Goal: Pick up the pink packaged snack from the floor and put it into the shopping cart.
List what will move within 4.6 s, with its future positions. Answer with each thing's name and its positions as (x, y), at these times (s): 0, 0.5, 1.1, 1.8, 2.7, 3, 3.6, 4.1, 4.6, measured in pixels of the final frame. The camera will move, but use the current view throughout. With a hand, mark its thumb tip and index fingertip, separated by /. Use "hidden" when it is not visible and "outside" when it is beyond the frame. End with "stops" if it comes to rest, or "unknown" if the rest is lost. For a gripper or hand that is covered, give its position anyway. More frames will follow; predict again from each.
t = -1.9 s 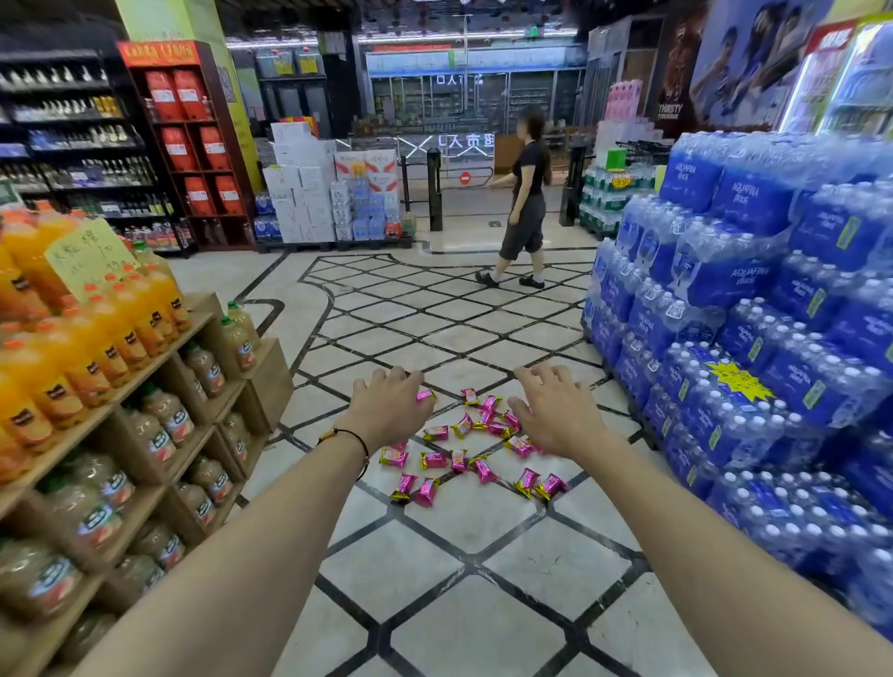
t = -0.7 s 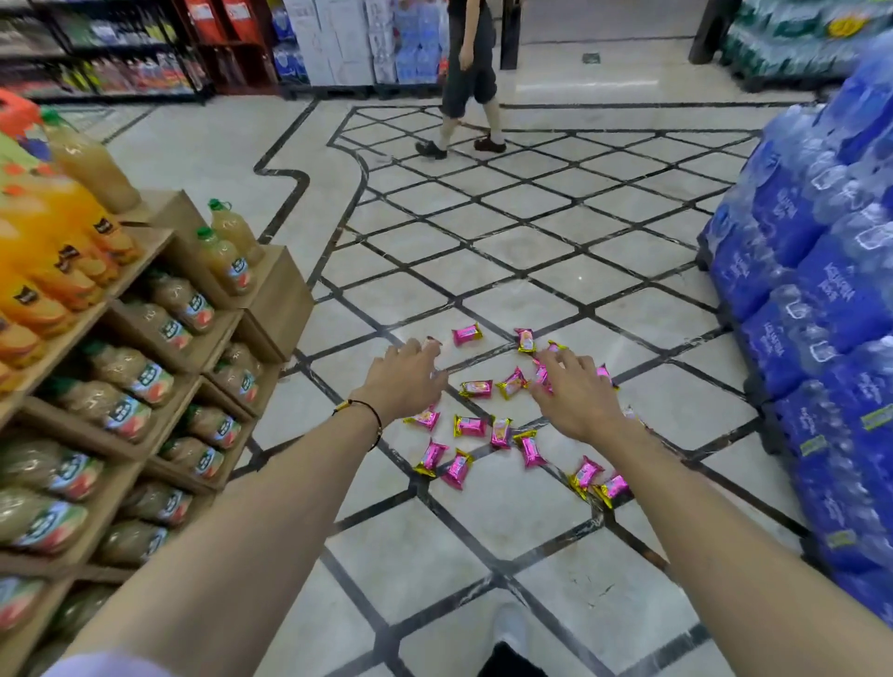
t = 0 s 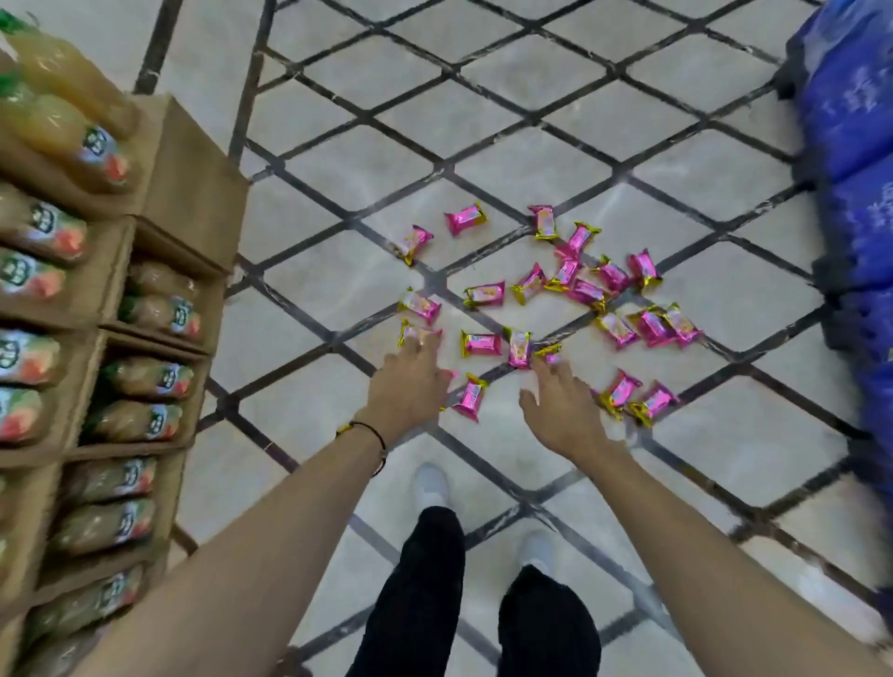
pink and gold snack packet: (437, 388) (437, 388) (443, 380) (438, 337) outside outside hidden hidden hidden
pink and gold snack packet: (470, 398) (470, 398) (470, 394) (499, 355) (848, 80) outside hidden hidden hidden
left hand: (440, 374)/(431, 343) (429, 404)/(427, 384) (445, 395)/(445, 370) (438, 354)/(439, 322) (560, 25)/outside outside unknown
right hand: (523, 391)/(536, 356) (478, 407)/(484, 385) (459, 397)/(472, 377) (492, 352)/(502, 325) (837, 106)/(883, 2) outside unknown

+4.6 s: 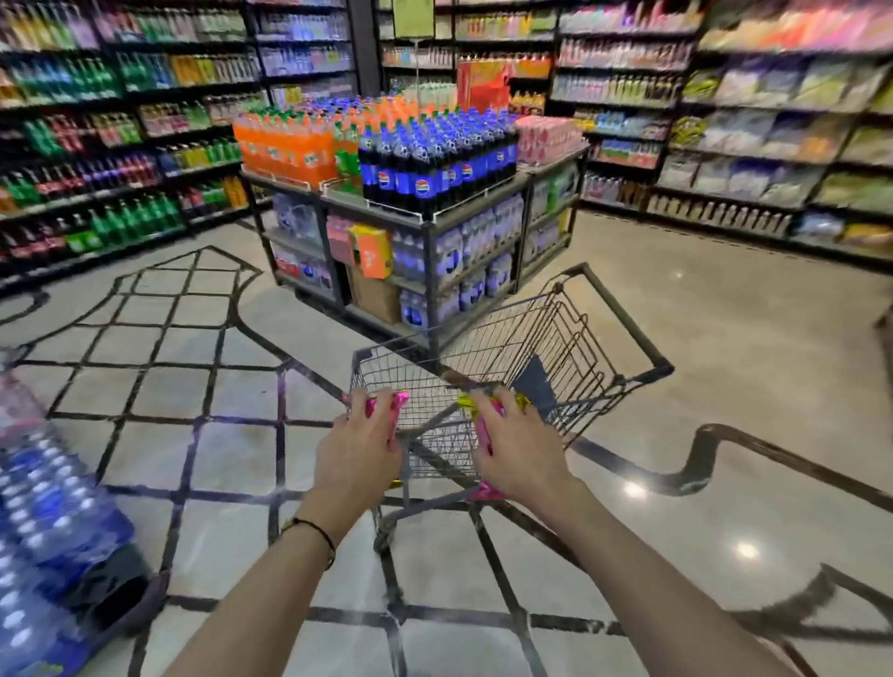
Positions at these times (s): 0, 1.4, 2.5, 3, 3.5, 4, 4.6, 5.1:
pink and gold snack packet: (392, 409) (456, 382) (453, 401) (453, 401) hidden hidden hidden hidden
pink and gold snack packet: (486, 430) (488, 406) (487, 418) (487, 418) hidden hidden hidden hidden
left hand: (394, 438)/(389, 395) (460, 388)/(455, 371) (447, 355)/(443, 347) (402, 303)/(392, 292) (346, 374)/(312, 370) outside unknown
right hand: (477, 441)/(477, 389) (484, 389)/(484, 375) (474, 352)/(478, 344) (439, 301)/(437, 291) (381, 337)/(361, 324) (262, 586)/(227, 585) unknown

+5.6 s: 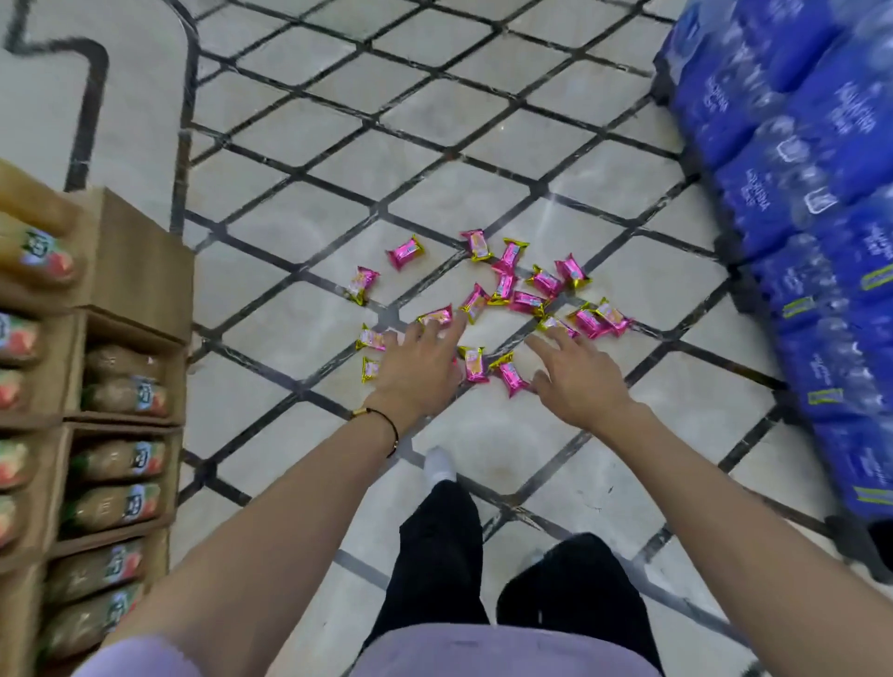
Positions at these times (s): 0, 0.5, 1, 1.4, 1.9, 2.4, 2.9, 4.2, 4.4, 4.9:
pink and gold snack packet: (442, 365) (442, 365) (442, 365) (442, 367) (442, 341) (428, 235) (438, 166) outside outside hidden
pink and gold snack packet: (508, 374) (508, 374) (508, 374) (505, 372) (502, 347) (527, 232) (607, 114) outside hidden hidden
left hand: (456, 364)/(456, 315) (438, 337)/(438, 305) (443, 377)/(454, 352) (434, 377)/(449, 358) (443, 355)/(444, 330) (443, 243)/(430, 209) (460, 185)/(437, 132) outside outside unknown
right hand: (538, 371)/(531, 335) (499, 338)/(495, 316) (499, 376)/(494, 355) (499, 381)/(495, 358) (491, 349)/(494, 326) (512, 236)/(519, 200) (591, 120)/(609, 52) unknown

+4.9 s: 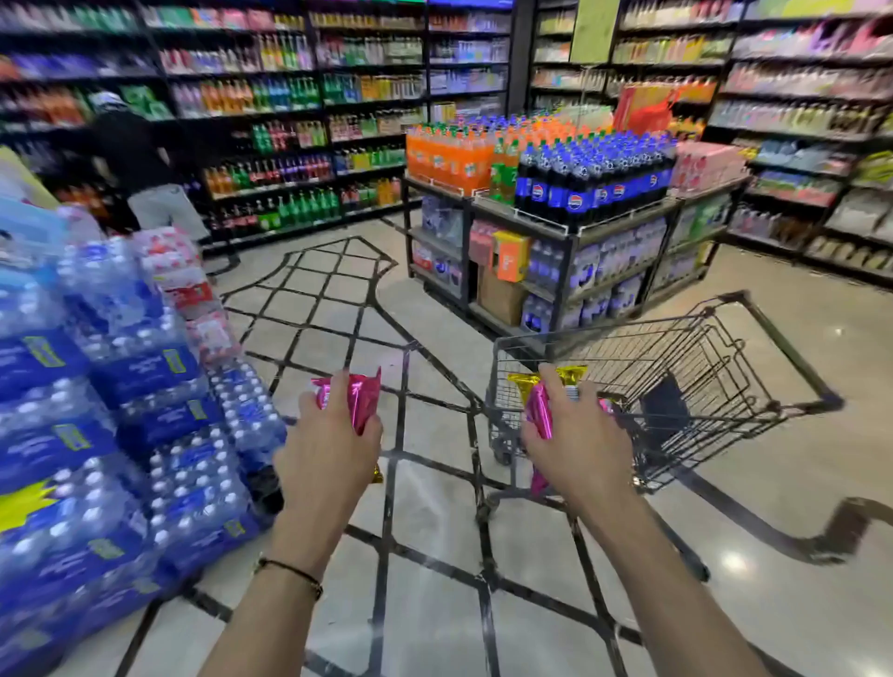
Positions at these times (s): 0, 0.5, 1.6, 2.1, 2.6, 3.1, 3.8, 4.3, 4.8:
pink and gold snack packet: (350, 405) (493, 326) (564, 332) (554, 384) (552, 395) (555, 396) (555, 396) (555, 396) hidden
pink and gold snack packet: (544, 409) (621, 359) (621, 329) (597, 383) (590, 392) (588, 395) (588, 395) (588, 395) hidden
left hand: (375, 411)/(346, 375) (509, 328)/(491, 301) (577, 328)/(566, 315) (562, 381)/(554, 371) (561, 391)/(549, 380) (574, 329)/(569, 322) (548, 298)/(529, 287) (502, 380)/(468, 381) outside
right hand: (525, 419)/(545, 364) (605, 363)/(627, 335) (613, 328)/(621, 317) (589, 384)/(595, 373) (589, 388)/(596, 381) (606, 325)/(609, 323) (583, 285)/(576, 276) (521, 348)/(503, 339) (424, 595)/(379, 587)

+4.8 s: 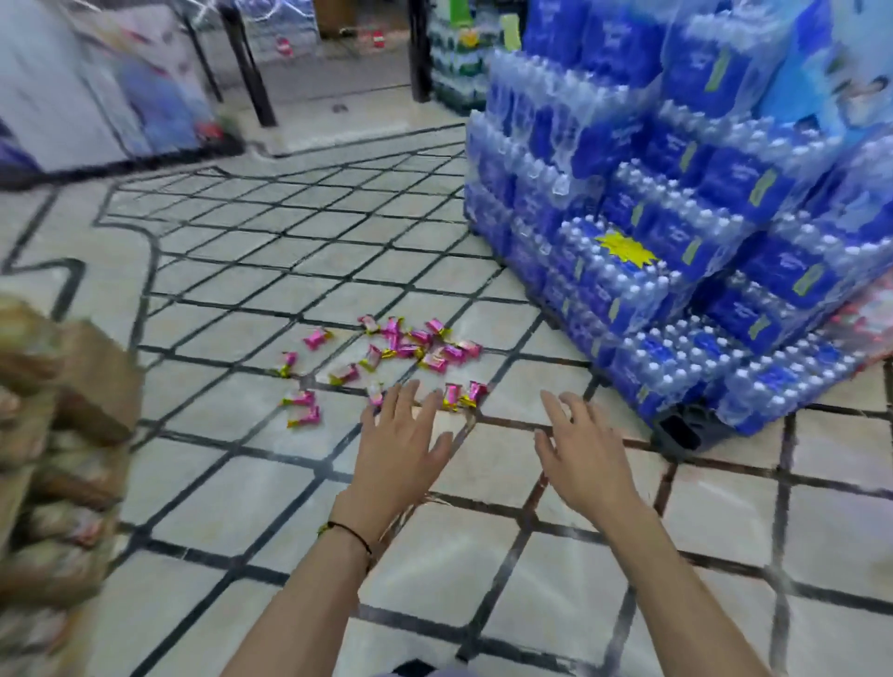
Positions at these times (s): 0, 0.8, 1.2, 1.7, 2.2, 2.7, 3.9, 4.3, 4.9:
pink and gold snack packet: (304, 417) (304, 417) (304, 417) (304, 417) (304, 417) (307, 418) (175, 156) (160, 105) (222, 88)
pink and gold snack packet: (377, 398) (377, 398) (377, 398) (377, 398) (377, 398) (374, 393) (271, 147) (275, 108) (345, 105)
left hand: (446, 437)/(433, 401) (291, 321)/(280, 308) (273, 323)/(261, 308) (269, 353)/(273, 338) (290, 419)/(309, 400) (309, 423)/(313, 408) (185, 153)/(167, 136) (170, 102)/(146, 83) (229, 90)/(216, 68)
right hand: (538, 430)/(545, 394) (362, 310)/(364, 296) (333, 304)/(331, 293) (321, 334)/(323, 327) (356, 397)/(358, 383) (364, 396)/(363, 382) (262, 143)/(261, 126) (268, 107)/(267, 85) (327, 102)/(333, 72)

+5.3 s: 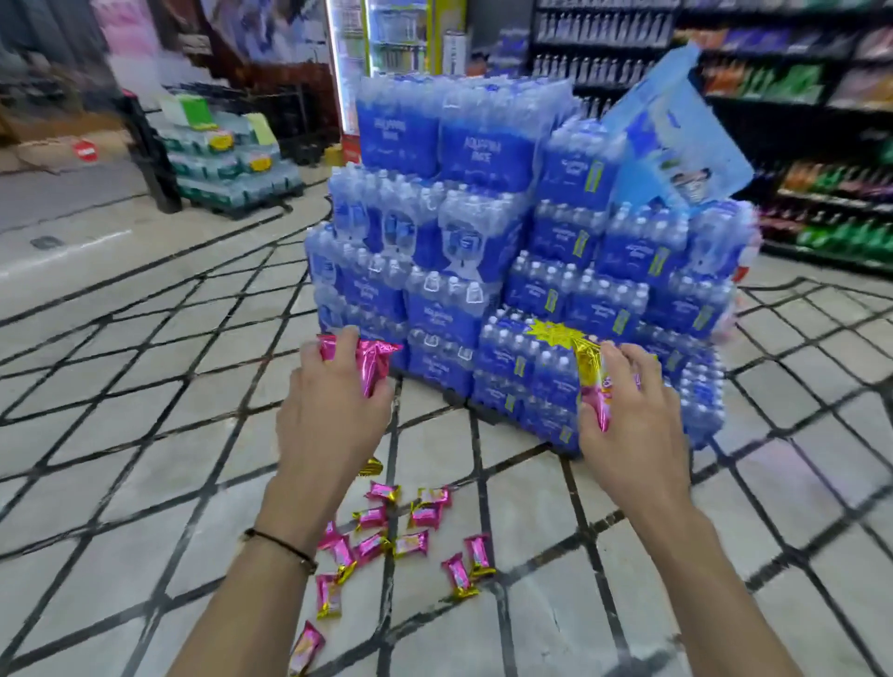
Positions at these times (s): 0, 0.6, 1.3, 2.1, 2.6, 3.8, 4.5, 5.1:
pink and gold snack packet: (363, 367) outside outside outside outside outside hidden hidden
pink and gold snack packet: (596, 387) outside outside outside outside outside hidden hidden
left hand: (386, 373)/(351, 326) outside outside outside outside outside outside outside
right hand: (590, 405)/(604, 349) outside outside outside outside outside outside outside

